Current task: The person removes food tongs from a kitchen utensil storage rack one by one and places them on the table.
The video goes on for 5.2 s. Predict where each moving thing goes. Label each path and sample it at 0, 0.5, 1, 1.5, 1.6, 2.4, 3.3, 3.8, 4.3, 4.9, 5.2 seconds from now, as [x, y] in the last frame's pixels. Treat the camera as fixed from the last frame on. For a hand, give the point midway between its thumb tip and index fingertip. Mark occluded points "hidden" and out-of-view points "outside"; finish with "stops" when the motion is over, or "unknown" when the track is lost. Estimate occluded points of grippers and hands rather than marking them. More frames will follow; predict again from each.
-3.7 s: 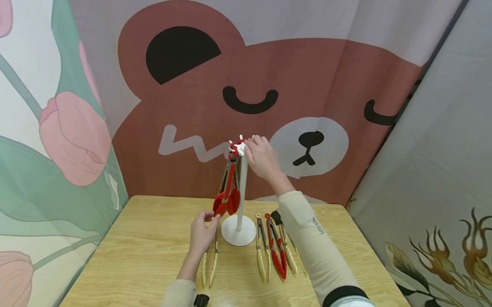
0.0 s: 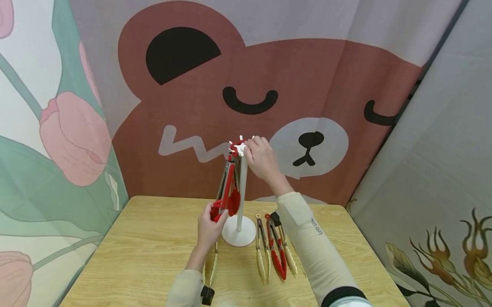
red-tipped steel tongs: [224, 188] [222, 188] [220, 186] [215, 186] [214, 186] [209, 192] [206, 200] [203, 207] [200, 216] [199, 226] [199, 230]
left hand: [226, 208] [225, 207] [223, 205] [219, 206] [218, 206] [213, 212] [207, 221] [204, 227] [201, 234] [199, 242] [199, 246]

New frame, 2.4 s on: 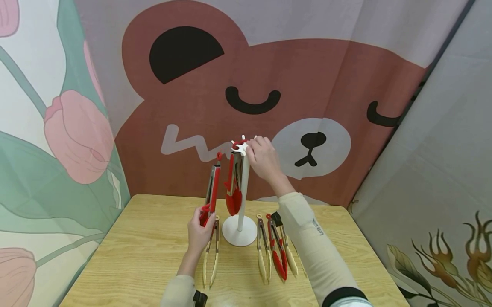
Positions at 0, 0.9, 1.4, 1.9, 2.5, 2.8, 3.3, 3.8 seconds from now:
red-tipped steel tongs: [211, 192] [207, 199] [204, 207] [202, 216] [201, 225] [200, 229] [200, 235] [200, 239]
left hand: [215, 211] [209, 220] [205, 227] [202, 233] [201, 241] [201, 245] [200, 250] [199, 254]

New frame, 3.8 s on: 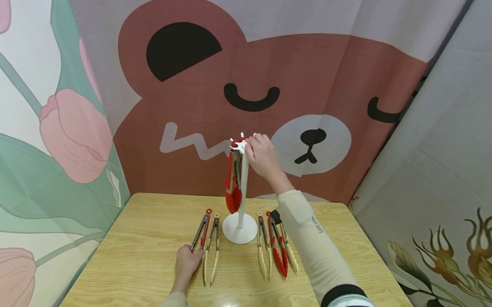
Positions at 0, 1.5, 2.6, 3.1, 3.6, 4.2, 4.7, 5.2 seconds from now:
red-tipped steel tongs: [200, 237] [200, 241] [200, 241] [199, 241] [198, 244] [200, 251] stops
left hand: [199, 252] [199, 255] [199, 255] [197, 250] [194, 246] [198, 236] [203, 224] [205, 221]

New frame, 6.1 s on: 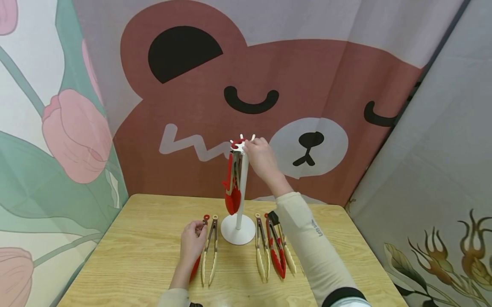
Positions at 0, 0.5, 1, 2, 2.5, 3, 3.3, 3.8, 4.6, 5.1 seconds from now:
left hand: [206, 226] [207, 228] [208, 229] [208, 230] [208, 230] [208, 230] [209, 230] [210, 230] [215, 227] [222, 223]
right hand: [245, 146] [247, 145] [250, 145] [257, 146] stops

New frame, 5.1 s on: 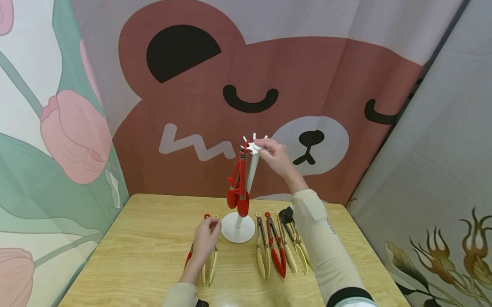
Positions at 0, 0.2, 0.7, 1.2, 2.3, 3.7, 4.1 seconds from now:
left hand: [222, 222] [224, 221] [231, 215] [236, 206] [237, 194] [247, 191] unknown

